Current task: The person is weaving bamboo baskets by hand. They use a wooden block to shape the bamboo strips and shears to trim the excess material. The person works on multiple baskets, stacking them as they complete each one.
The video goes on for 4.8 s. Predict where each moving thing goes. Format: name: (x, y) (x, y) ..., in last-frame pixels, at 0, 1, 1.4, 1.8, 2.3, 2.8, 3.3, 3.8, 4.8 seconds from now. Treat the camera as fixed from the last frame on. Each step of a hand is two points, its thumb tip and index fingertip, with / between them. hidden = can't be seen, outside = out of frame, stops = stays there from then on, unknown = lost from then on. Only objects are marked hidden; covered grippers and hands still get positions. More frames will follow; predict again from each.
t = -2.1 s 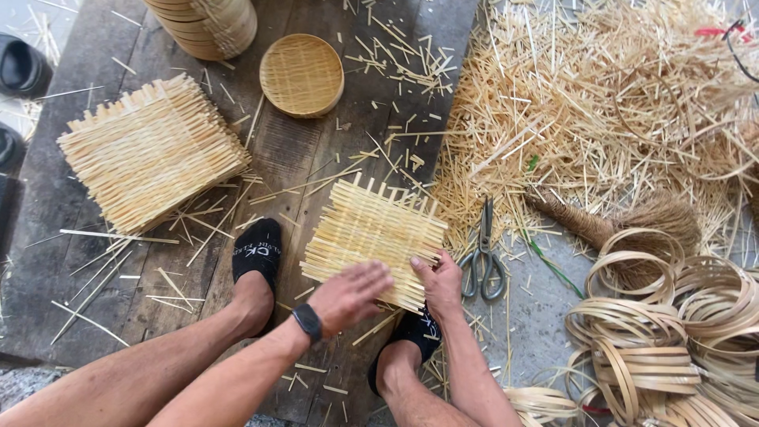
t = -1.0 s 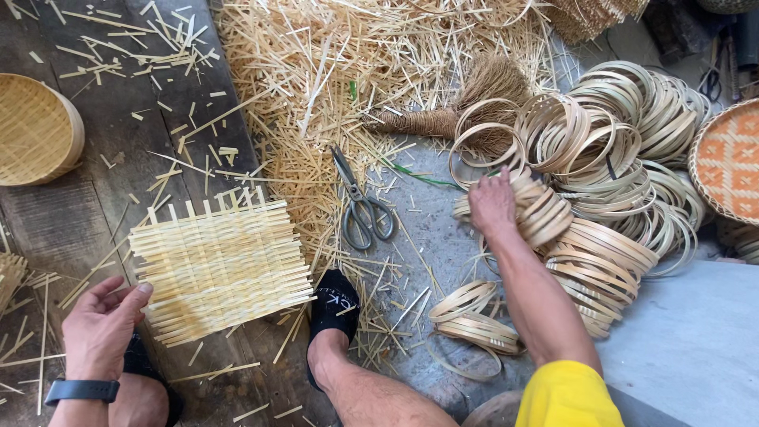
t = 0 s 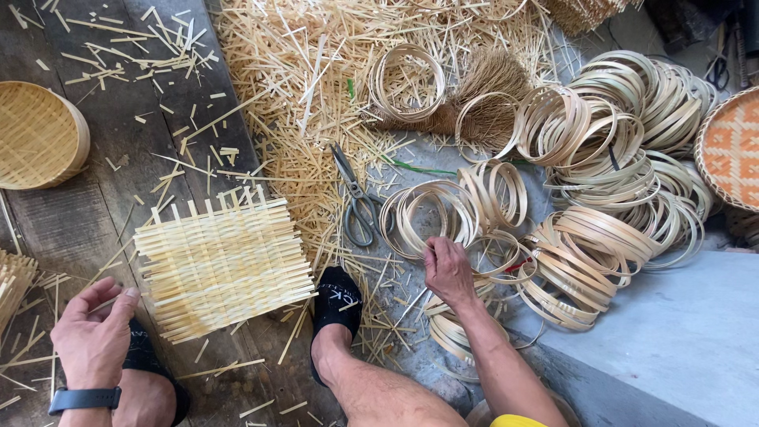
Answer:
bamboo rim hoop: hidden (457, 219) (576, 241) (348, 358) outside (238, 388) (212, 354) (212, 330) (229, 271)
loose bundle of bamboo hoops: (436, 218) (427, 229) (457, 226) stops
left hand: (134, 292)/(114, 282) (126, 293)/(108, 282) (141, 288)/(117, 275) outside/(344, 422) (169, 310)/(226, 385) (123, 318)/(179, 331) (124, 304)/(123, 339) (107, 301)/(120, 340) (180, 283)/(171, 276)
right hand: (419, 256)/(428, 247) (446, 240)/(450, 241) (479, 250)/(497, 255) outside/(362, 411) (226, 415)/(209, 418) (222, 333)/(227, 305) (263, 264)/(286, 299) (276, 240)/(286, 278) (276, 254)/(276, 245)

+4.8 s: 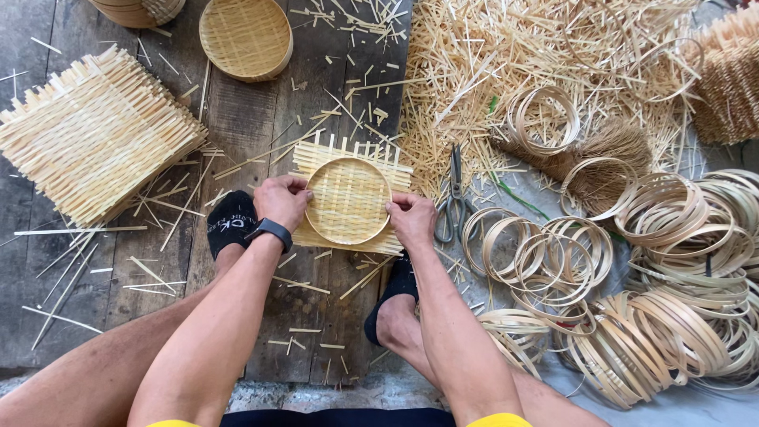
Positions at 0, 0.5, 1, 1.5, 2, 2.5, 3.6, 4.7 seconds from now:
woven bamboo mat: (349, 199) (349, 199) (349, 199) (353, 184) (345, 196) (348, 196) (360, 207) (359, 209)
metal shears: (454, 198) (454, 198) (454, 198) (454, 198) (454, 198) (454, 198) (454, 198) (427, 230)
left hand: (309, 192)/(303, 183) (310, 191)/(305, 183) (311, 187)/(304, 180) (350, 165)/(351, 159) (350, 157)/(352, 157) (352, 166)/(349, 156) (370, 225)/(335, 178) (369, 237)/(358, 177)
right hand: (389, 204)/(391, 198) (390, 201)/(395, 195) (391, 198)/(396, 191) (331, 242)/(334, 180) (350, 168)/(357, 158) (401, 139)/(389, 149) (452, 233)/(475, 217) (418, 245)/(439, 245)

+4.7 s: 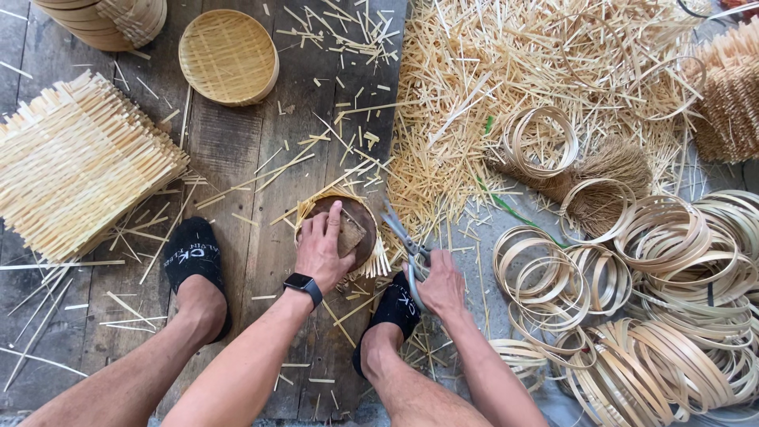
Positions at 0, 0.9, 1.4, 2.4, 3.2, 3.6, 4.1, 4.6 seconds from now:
woven bamboo mat: (338, 232) (345, 235) (351, 238) (350, 239) (351, 243) hidden hidden hidden
metal shears: (410, 251) (408, 236) (402, 228) (419, 235) (406, 233) (406, 227) (458, 207) (455, 217)
round wooden shaping block: (342, 234) (345, 238) (353, 241) (351, 243) (351, 244) (353, 248) (359, 251) (356, 260)
left hand: (351, 257)/(338, 198) (370, 265)/(355, 209) (353, 275)/(374, 225) (346, 274)/(367, 221) (359, 277)/(374, 241) (352, 286)/(375, 256) (356, 227)/(338, 203) (350, 211)/(341, 209)
right hand: (402, 265)/(424, 264) (421, 245)/(436, 239) (424, 244)/(438, 236) (425, 238)/(438, 233) (427, 238)/(434, 232) (427, 237)/(435, 231) (434, 241)/(454, 225) (382, 240)/(384, 240)

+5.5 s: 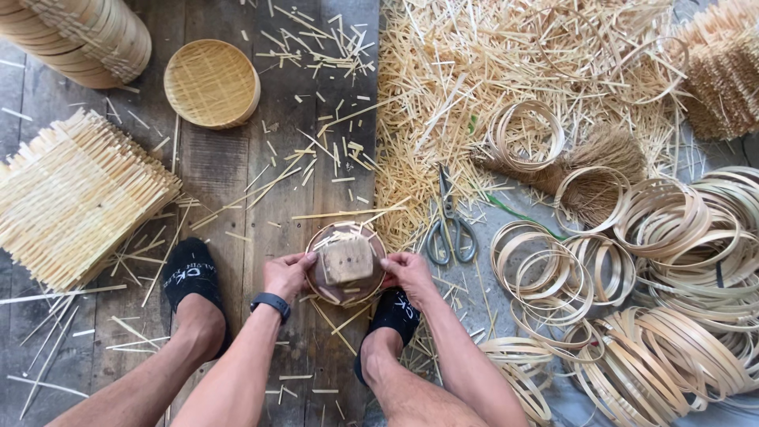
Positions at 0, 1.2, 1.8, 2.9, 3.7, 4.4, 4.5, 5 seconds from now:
woven bamboo mat: (346, 266) (327, 242) (313, 221) (208, 63) stops
woven bamboo mat: hidden hidden (50, 185) (50, 185) (52, 166) (325, 243) (328, 241) (338, 239)
round wooden shaping block: (346, 261) (370, 259) (408, 264) (366, 256) (322, 242) hidden hidden hidden
left hand: (310, 254)/(308, 253) (297, 219)/(309, 229) (289, 268)/(309, 247) (281, 179)/(283, 173) (105, 203)/(78, 174) (322, 307)/(341, 281) (327, 293)/(329, 262) (297, 241)/(287, 233)
right hand: (383, 262)/(381, 261) (380, 270)/(384, 238) (427, 276)/(427, 246) (407, 268)/(378, 244) (377, 252)/(368, 257) (376, 245)/(375, 236) (374, 246)/(377, 235) (381, 241)/(388, 231)

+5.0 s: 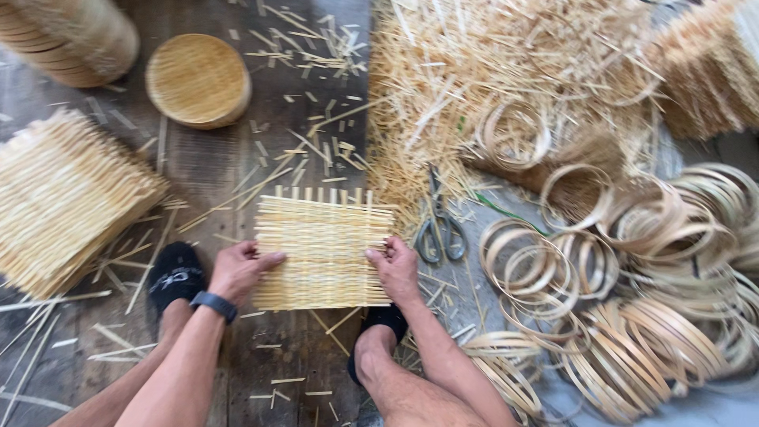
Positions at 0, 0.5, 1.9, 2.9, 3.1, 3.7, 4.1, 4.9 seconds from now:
bamboo rim hoop: hidden hidden (454, 305) (352, 371) (304, 271) (318, 305) (310, 265) (312, 260)
left hand: (281, 257)/(270, 249) (238, 247)/(202, 236) (403, 270)/(412, 242) (289, 258)/(324, 301) (223, 248)/(257, 265) (268, 244)/(264, 272) (258, 245)/(257, 244) (269, 256)/(265, 248)
right hand: (365, 252)/(372, 242) (483, 194)/(503, 171) (516, 338)/(501, 329) (319, 310)/(329, 280) (400, 250)/(371, 258) (371, 243)/(382, 282) (359, 251)/(363, 245) (355, 254)/(360, 246)

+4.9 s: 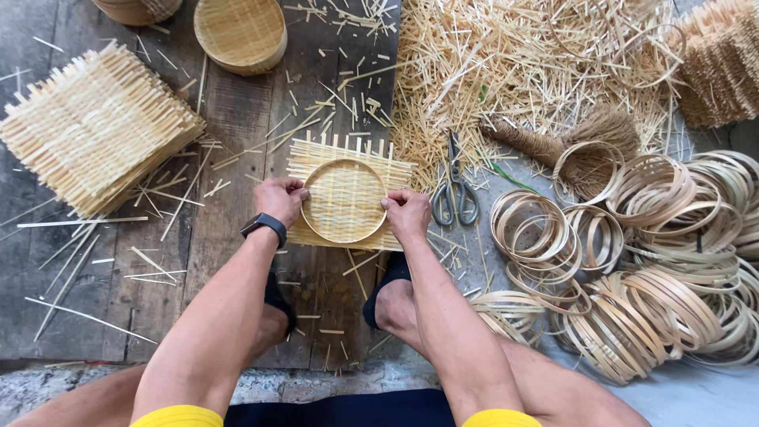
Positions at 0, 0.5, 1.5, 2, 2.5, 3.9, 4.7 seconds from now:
woven bamboo mat: (349, 196) (349, 196) (344, 164) (335, 174) (360, 151) (360, 167) (361, 172)
bamboo rim hoop: (344, 202) (346, 201) (343, 198) (340, 200) (357, 169) hidden hidden
metal shears: (453, 183) (453, 183) (453, 183) (453, 183) (453, 183) (392, 222) (414, 204)
left hand: (305, 191)/(302, 185) (308, 191)/(304, 185) (341, 159)/(343, 159) (340, 152)/(338, 158) (348, 176)/(340, 169) (369, 216)/(346, 156) (364, 224)/(363, 164)
right hand: (385, 200)/(390, 195) (387, 203)/(391, 198) (322, 230)/(325, 187) (351, 152)/(356, 178) (469, 157)/(478, 167) (380, 234)/(385, 249) (421, 214)/(434, 209)

